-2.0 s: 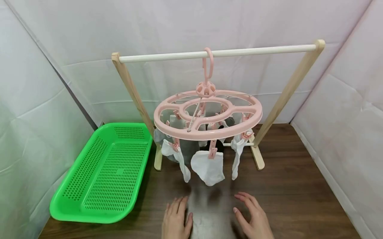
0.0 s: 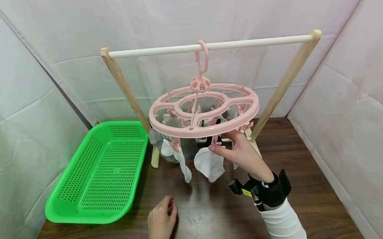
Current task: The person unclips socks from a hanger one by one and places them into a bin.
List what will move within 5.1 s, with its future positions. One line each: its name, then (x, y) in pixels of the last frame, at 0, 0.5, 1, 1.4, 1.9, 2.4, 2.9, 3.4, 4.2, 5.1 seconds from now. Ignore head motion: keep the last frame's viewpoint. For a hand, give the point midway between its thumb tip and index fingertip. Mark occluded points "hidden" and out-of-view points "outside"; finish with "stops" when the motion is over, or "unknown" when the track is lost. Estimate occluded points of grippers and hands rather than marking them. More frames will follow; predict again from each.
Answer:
white sock: (209, 164) (209, 164) (209, 164) (209, 164) (208, 170) (210, 173) (212, 177) (210, 177) (200, 189) (194, 201)
left hand: (176, 197) (178, 195) (192, 187) (199, 174) (209, 166) (207, 164) (208, 173) (208, 172) (199, 185) (193, 194)
right hand: (212, 139) (210, 144) (207, 147) (206, 147) (205, 147) (204, 147) (206, 146) (208, 143) (211, 142) (211, 172)

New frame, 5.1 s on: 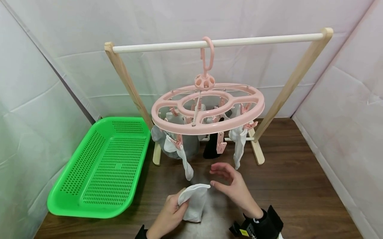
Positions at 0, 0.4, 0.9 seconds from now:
white sock: (194, 201) (183, 202) (162, 191)
left hand: (194, 193) (183, 192) (165, 179)
right hand: (213, 171) (214, 181) (217, 185)

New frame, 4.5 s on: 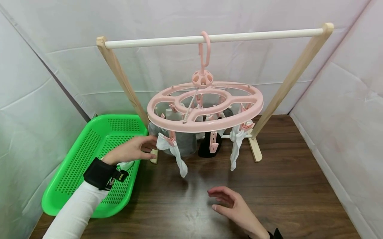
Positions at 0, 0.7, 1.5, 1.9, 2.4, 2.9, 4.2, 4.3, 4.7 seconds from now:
white sock: (175, 152) (175, 152) (175, 152) (175, 162) (179, 171) (184, 173) (177, 169) (175, 168) (170, 165)
left hand: (163, 149) (166, 152) (174, 151) (176, 157) (179, 162) (181, 164) (175, 166) (173, 166) (168, 163)
right hand: (211, 194) (185, 170) (181, 145) (174, 137) (172, 143) (175, 145) (196, 143) (198, 142) (205, 143)

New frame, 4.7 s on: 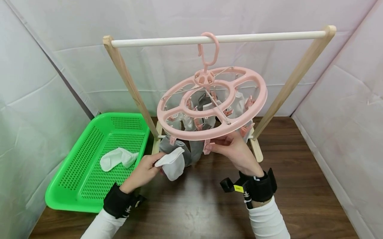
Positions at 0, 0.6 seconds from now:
white sock: (172, 163) (150, 161)
left hand: (170, 161) (149, 157)
right hand: (208, 141) (220, 138)

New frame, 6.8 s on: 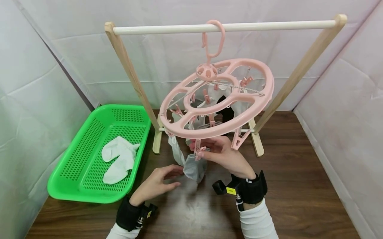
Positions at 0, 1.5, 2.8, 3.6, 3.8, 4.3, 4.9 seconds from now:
gray sock: (194, 169) (217, 167) (214, 170) (193, 168) (191, 169) (177, 167) (160, 159)
left hand: (185, 175) (227, 170) (214, 165) (192, 168) (190, 163) (175, 159) (157, 154)
right hand: (197, 147) (224, 145) (219, 143) (218, 141) (217, 140) (214, 141) (211, 152)

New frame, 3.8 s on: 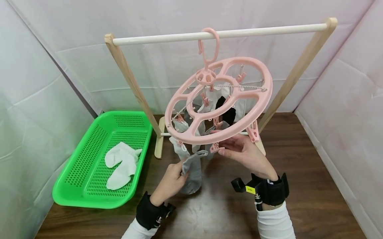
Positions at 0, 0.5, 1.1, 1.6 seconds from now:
gray sock: (193, 172) (179, 170) (162, 162) (142, 157)
left hand: (191, 166) (176, 162) (158, 157) (139, 149)
right hand: (217, 143) (214, 144) (212, 154) (215, 159)

